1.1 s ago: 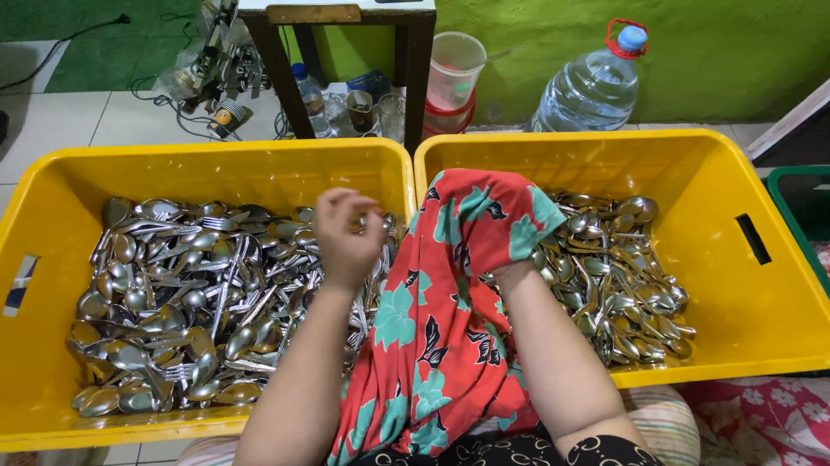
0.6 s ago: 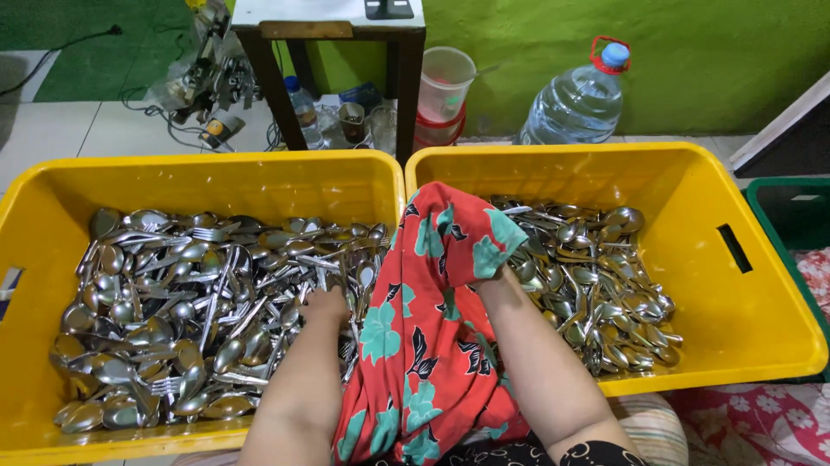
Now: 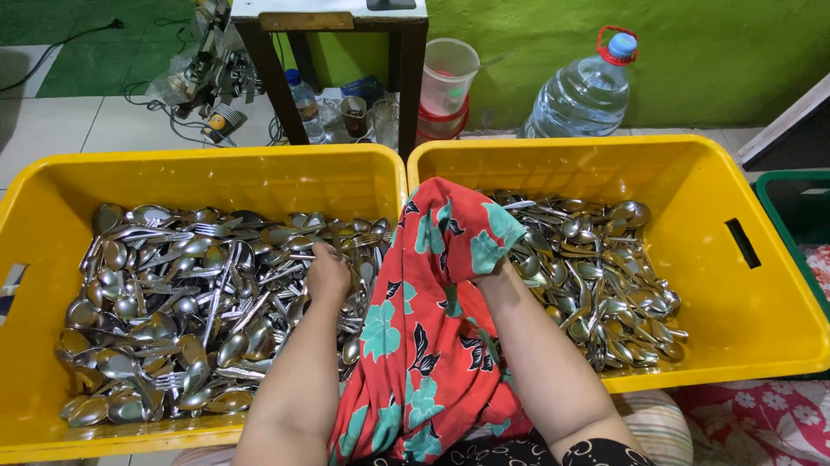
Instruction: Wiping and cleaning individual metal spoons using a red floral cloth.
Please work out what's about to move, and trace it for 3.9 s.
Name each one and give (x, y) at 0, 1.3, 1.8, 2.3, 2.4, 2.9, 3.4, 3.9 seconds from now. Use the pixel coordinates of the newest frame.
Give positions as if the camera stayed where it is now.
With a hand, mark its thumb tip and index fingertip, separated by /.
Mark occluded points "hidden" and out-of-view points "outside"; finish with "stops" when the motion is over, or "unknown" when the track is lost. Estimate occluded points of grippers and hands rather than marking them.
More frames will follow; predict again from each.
metal spoon: hidden (331, 205) (422, 222) (438, 243) stops
left hand: (341, 261)/(329, 254) (331, 197)/(334, 192) (401, 231)/(412, 218) (432, 257)/(438, 269) (431, 255)/(437, 267) (434, 255)/(441, 267) (436, 257)/(441, 270) (430, 254)/(433, 269)
right hand: (441, 222)/(434, 213) (472, 205)/(452, 199) (451, 210)/(451, 189) (462, 202)/(460, 210) (449, 209)/(452, 202) (451, 201)/(464, 191) (477, 186)/(475, 186) (442, 206)/(454, 192)

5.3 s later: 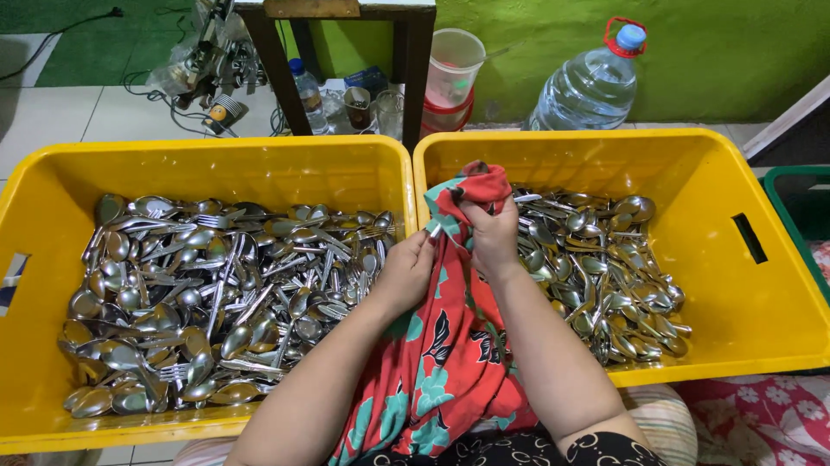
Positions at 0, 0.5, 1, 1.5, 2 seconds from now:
metal spoon: hidden hidden hidden (449, 234) (449, 192)
right hand: (454, 193)/(478, 171) (459, 191)/(461, 183) (446, 207)/(457, 192) (474, 182)/(481, 185) (444, 206)/(445, 204)

